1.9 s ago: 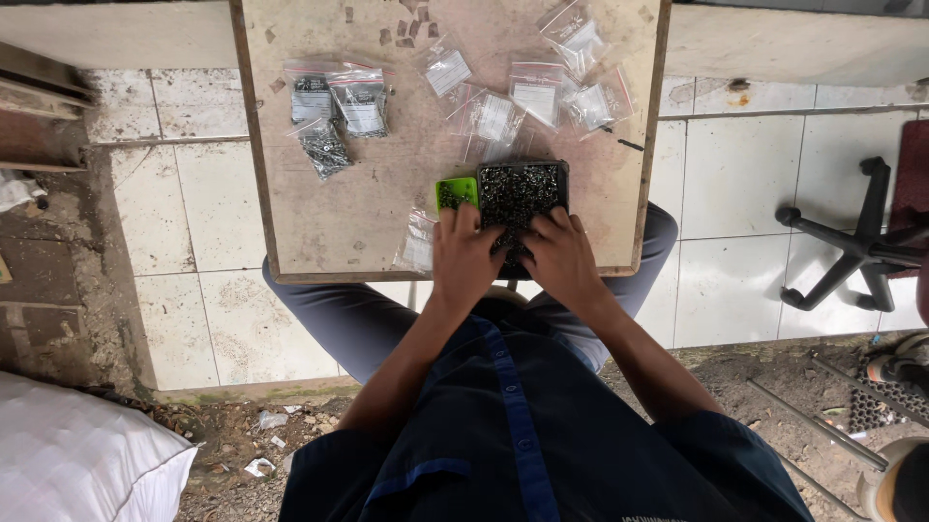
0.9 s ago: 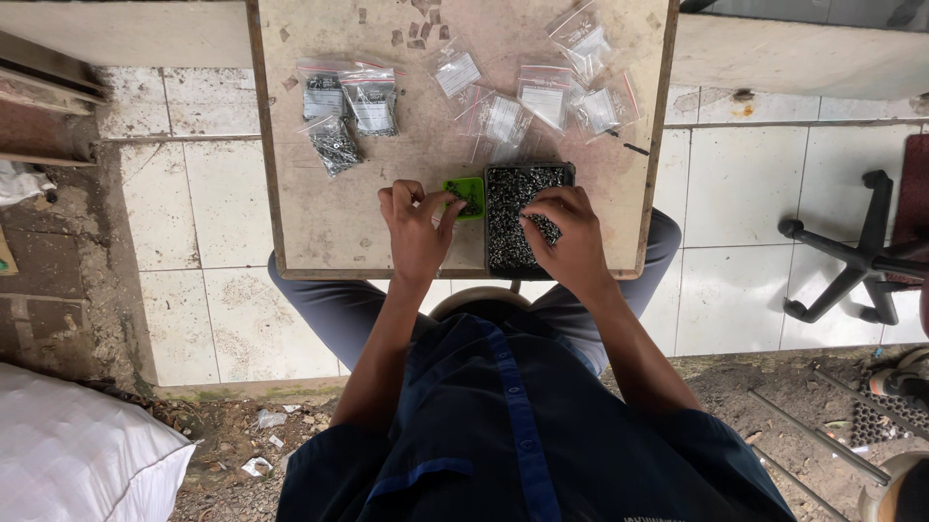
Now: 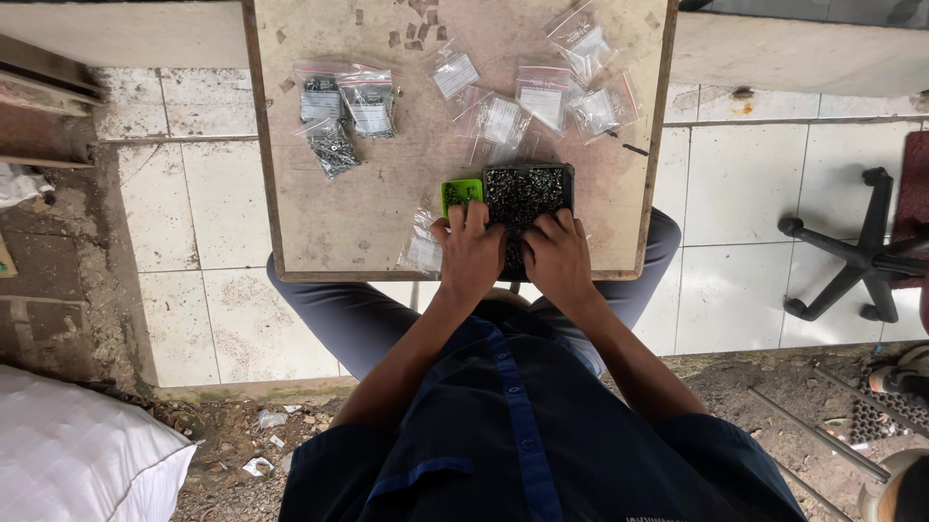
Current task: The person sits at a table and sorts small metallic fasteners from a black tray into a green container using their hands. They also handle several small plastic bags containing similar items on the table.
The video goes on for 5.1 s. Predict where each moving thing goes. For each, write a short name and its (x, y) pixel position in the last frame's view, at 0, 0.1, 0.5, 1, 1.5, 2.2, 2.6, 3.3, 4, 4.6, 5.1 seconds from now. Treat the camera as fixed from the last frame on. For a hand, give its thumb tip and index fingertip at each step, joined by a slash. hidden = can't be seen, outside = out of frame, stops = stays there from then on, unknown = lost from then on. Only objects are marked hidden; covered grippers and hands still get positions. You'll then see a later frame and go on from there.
small metal fastener: hidden hidden hidden hidden (525, 227) (522, 233) (500, 223) (463, 217) hidden hidden hidden
left hand: (503, 233)/(495, 244) (501, 231)/(493, 242) (506, 227)/(500, 237) (445, 199)/(437, 208) (456, 193)/(446, 203) (521, 237)/(524, 223) (495, 224)/(491, 217) (461, 222)/(458, 216) (522, 237)/(519, 240) (485, 215)/(483, 214) (479, 233)/(478, 232)
right hand: (522, 244)/(529, 244) (522, 242)/(529, 243) (528, 241)/(531, 239) (529, 230)/(527, 226) (528, 223)/(529, 222) (521, 235)/(529, 228) (526, 231)/(529, 221) (543, 212)/(535, 194) (541, 233)/(539, 230) (546, 221)/(545, 219) (516, 215)/(508, 198)

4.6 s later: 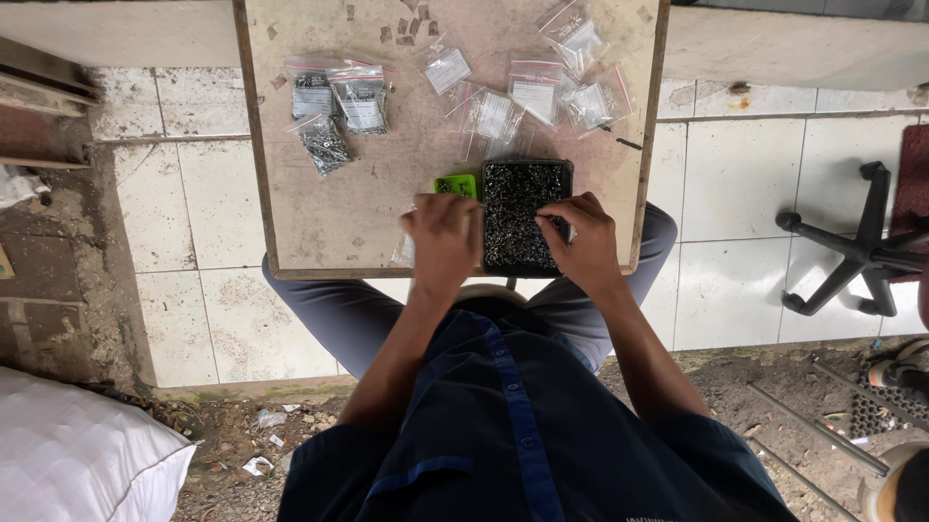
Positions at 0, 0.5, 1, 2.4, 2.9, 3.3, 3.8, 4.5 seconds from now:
left hand: (479, 210)/(477, 209) (473, 227)/(471, 226) (502, 233)/(494, 244) (458, 206)/(451, 212) (504, 244)/(496, 241) (501, 236)/(494, 244) (460, 205)/(458, 207) (449, 197)/(447, 201)
right hand: (539, 215)/(539, 212) (510, 209)/(501, 192) (515, 238)/(521, 237) (531, 222)/(525, 220) (520, 224)/(517, 208) (513, 246)/(517, 249) (511, 240)/(512, 242) (513, 239)/(512, 238)

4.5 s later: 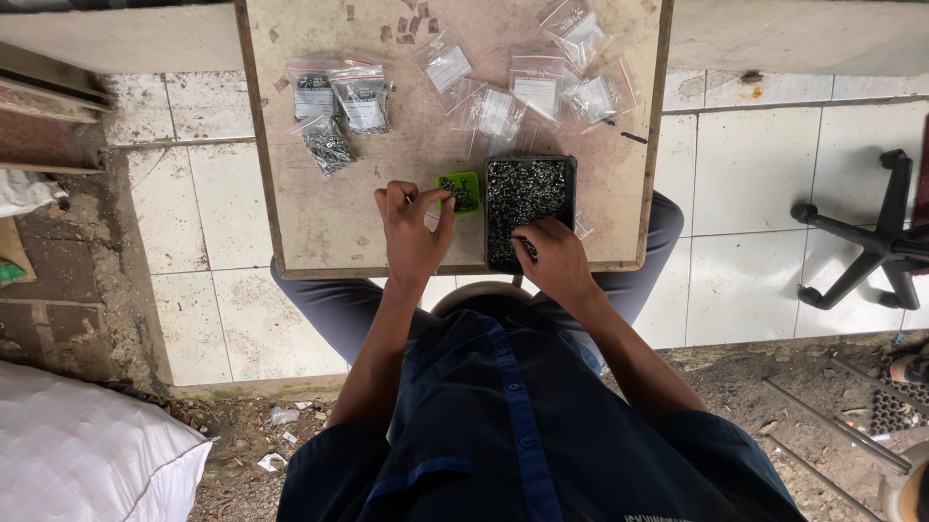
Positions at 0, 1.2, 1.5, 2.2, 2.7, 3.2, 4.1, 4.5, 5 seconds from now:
small metal fastener: hidden hidden hidden hidden hidden (531, 222) (465, 207) (460, 200) (456, 197)
left hand: (449, 196)/(447, 200) (437, 182)/(431, 184) (397, 181)/(401, 173) (506, 228)/(498, 233) (510, 236)/(499, 255) (499, 239)/(498, 251) (437, 188)/(433, 197) (435, 181)/(432, 191) (429, 181)/(425, 192)
right hand: (515, 237)/(513, 236) (467, 185)/(458, 179) (462, 191)/(456, 159) (525, 233)/(528, 217) (526, 235)/(532, 230) (534, 222)/(533, 220) (472, 200)/(464, 200) (467, 193)/(460, 193) (462, 190)/(456, 189)

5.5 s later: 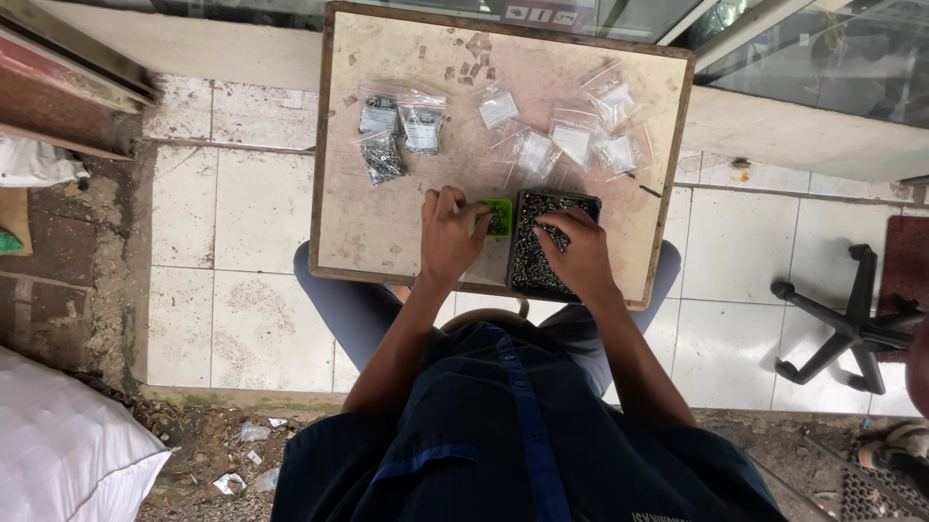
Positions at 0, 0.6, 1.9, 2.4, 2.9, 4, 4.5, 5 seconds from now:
left hand: (488, 211)/(480, 217) (502, 250)/(495, 254) (539, 255)/(538, 241) (534, 237)/(527, 251) (537, 236)/(520, 236) (525, 246)/(522, 260) (539, 241)/(526, 243) (495, 210)/(492, 214)
right hand: (541, 224)/(536, 217) (567, 241)/(562, 238) (540, 274)/(543, 264) (547, 275)/(547, 271) (551, 266)/(552, 263) (553, 254)/(552, 252) (564, 251)/(562, 249) (539, 240)/(536, 238)

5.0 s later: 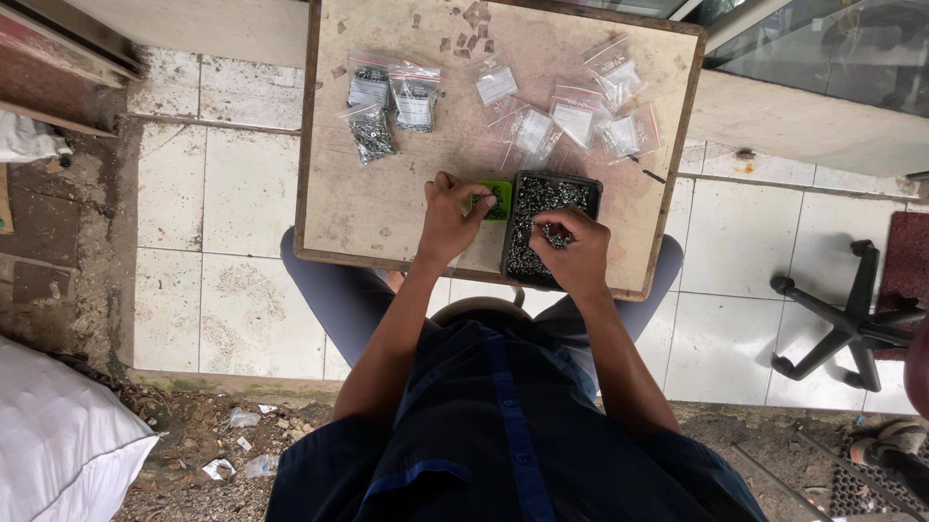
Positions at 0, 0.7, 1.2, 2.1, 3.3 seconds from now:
left hand: (491, 190)/(487, 195) (477, 187)/(474, 190) (521, 261)/(516, 245) (490, 206)/(482, 195) (569, 273)/(574, 254)
right hand: (537, 223)/(534, 220) (516, 192)/(510, 187) (536, 266)/(542, 249) (551, 224)/(549, 220) (613, 242)/(610, 223)

